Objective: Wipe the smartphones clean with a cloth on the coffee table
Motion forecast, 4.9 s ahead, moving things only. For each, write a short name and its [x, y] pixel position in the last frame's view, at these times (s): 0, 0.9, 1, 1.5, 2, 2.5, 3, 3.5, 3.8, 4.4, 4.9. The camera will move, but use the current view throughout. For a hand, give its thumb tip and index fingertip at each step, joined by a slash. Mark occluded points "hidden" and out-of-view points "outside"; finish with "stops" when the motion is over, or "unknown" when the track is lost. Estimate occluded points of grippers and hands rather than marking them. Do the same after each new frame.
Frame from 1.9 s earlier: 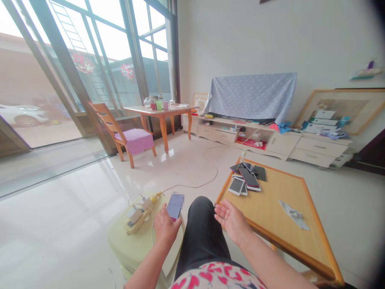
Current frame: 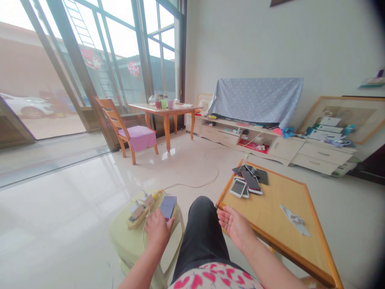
small grey-white cloth: [295, 219] [295, 219] [295, 219] [295, 219] [295, 219] [295, 219] [295, 219] [295, 219] [295, 219] [295, 219] [290, 212]
left hand: [170, 217]/[160, 210] [172, 216]/[158, 208] [172, 216]/[157, 208] [176, 219]/[163, 206] [169, 221]/[159, 206] [181, 227]/[175, 210] [212, 233]/[211, 237] [235, 216]/[235, 215] [244, 203]/[243, 196] [273, 199]/[271, 193] [265, 178]/[259, 171]
right hand: [226, 208]/[223, 209] [230, 209]/[228, 210] [230, 209]/[227, 209] [234, 210]/[231, 211] [233, 210]/[230, 211] [235, 211]/[231, 213] [238, 215]/[239, 229] [299, 233]/[290, 236] [337, 243]/[336, 239] [331, 225]/[327, 214] [310, 212]/[306, 215]

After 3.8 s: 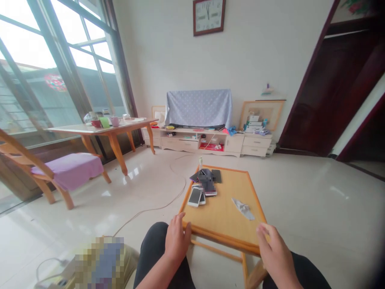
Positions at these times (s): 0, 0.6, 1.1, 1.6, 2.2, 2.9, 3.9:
small white smartphone: [195, 197] [195, 197] [195, 197] [193, 194] [196, 197] [196, 195] [214, 207]
left hand: [188, 224]/[186, 215] [217, 205]/[216, 198] [210, 185]/[204, 179] [202, 193]/[196, 185] [205, 197]/[198, 186] [199, 197]/[198, 186] [218, 206]/[216, 191]
right hand: [259, 232]/[260, 227] [257, 212]/[254, 203] [246, 205]/[245, 208] [247, 205]/[245, 207] [247, 205]/[245, 209] [246, 203]/[245, 208] [247, 203]/[245, 206]

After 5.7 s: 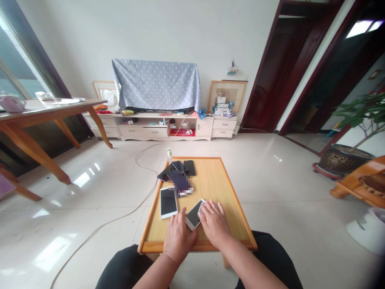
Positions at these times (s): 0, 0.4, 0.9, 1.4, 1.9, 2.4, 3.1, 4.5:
small grey-white cloth: [202, 209] [197, 207] [189, 218] [201, 213] [196, 218] [193, 209] [196, 216] [201, 203]
left hand: [191, 228]/[186, 209] [191, 227]/[186, 209] [187, 225]/[185, 209] [192, 227]/[187, 211] [194, 226]/[193, 219] [190, 223]/[192, 216] [192, 218]/[192, 214] [194, 226]/[189, 208]
right hand: [200, 216]/[199, 208] [196, 212]/[195, 203] [190, 223]/[186, 212] [204, 222]/[200, 211] [205, 226]/[199, 211] [198, 219]/[198, 201] [203, 222]/[202, 208] [203, 208]/[203, 197]

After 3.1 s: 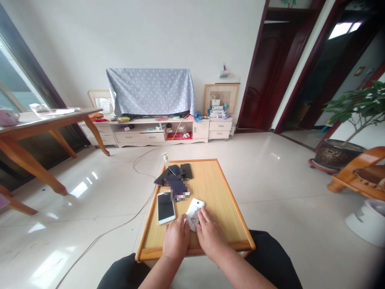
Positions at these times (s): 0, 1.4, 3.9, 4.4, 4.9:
small grey-white cloth: [194, 220] [198, 206] [211, 225] stops
small white smartphone: [194, 213] [193, 215] [197, 181] [204, 164] [205, 164]
left hand: [187, 222]/[187, 217] [190, 229]/[184, 212] [189, 208]/[188, 199] unknown
right hand: [199, 224]/[198, 211] [199, 210]/[199, 200] [196, 183]/[201, 181] [204, 169]/[208, 164] [203, 168]/[208, 165]

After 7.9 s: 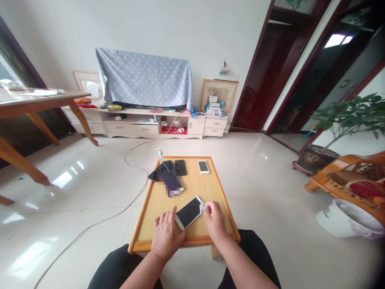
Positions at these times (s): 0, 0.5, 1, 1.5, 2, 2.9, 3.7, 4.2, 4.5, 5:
small grey-white cloth: [203, 208] [195, 207] [190, 207] [179, 215] [189, 208] [189, 207] [189, 212] [198, 193] [200, 202] [196, 195]
large white smartphone: [189, 213] [189, 212] [188, 212] [191, 208] [189, 212] [192, 204] [193, 203] [190, 205] stops
left hand: [181, 227]/[176, 207] [181, 230]/[176, 210] [181, 229]/[177, 211] [180, 227]/[176, 209] [182, 228]/[176, 207] [187, 219]/[184, 204] [184, 218]/[178, 199] [184, 219]/[181, 200] [184, 218]/[181, 200] [187, 215]/[185, 199]
right hand: [208, 207]/[205, 206] [193, 221]/[189, 213] [190, 219]/[185, 212] [184, 218]/[177, 211] [190, 218]/[185, 210] [192, 217]/[188, 207] [191, 218]/[184, 214] [199, 200]/[196, 193] [203, 209]/[197, 202] [197, 203]/[193, 197]

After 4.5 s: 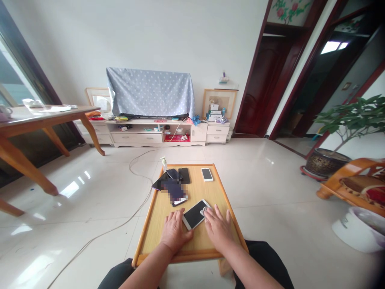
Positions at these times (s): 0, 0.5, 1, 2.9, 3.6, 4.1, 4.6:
small grey-white cloth: [205, 212] [205, 202] [207, 202] [214, 202] hidden hidden [206, 207]
large white smartphone: [196, 214] [199, 212] [200, 211] [205, 211] [201, 211] [199, 212] [201, 210]
right hand: [207, 220]/[202, 213] [202, 214]/[197, 207] [207, 211]/[204, 203] [216, 204]/[213, 207] [205, 209]/[203, 202] [200, 205]/[198, 200] [206, 214]/[202, 208]

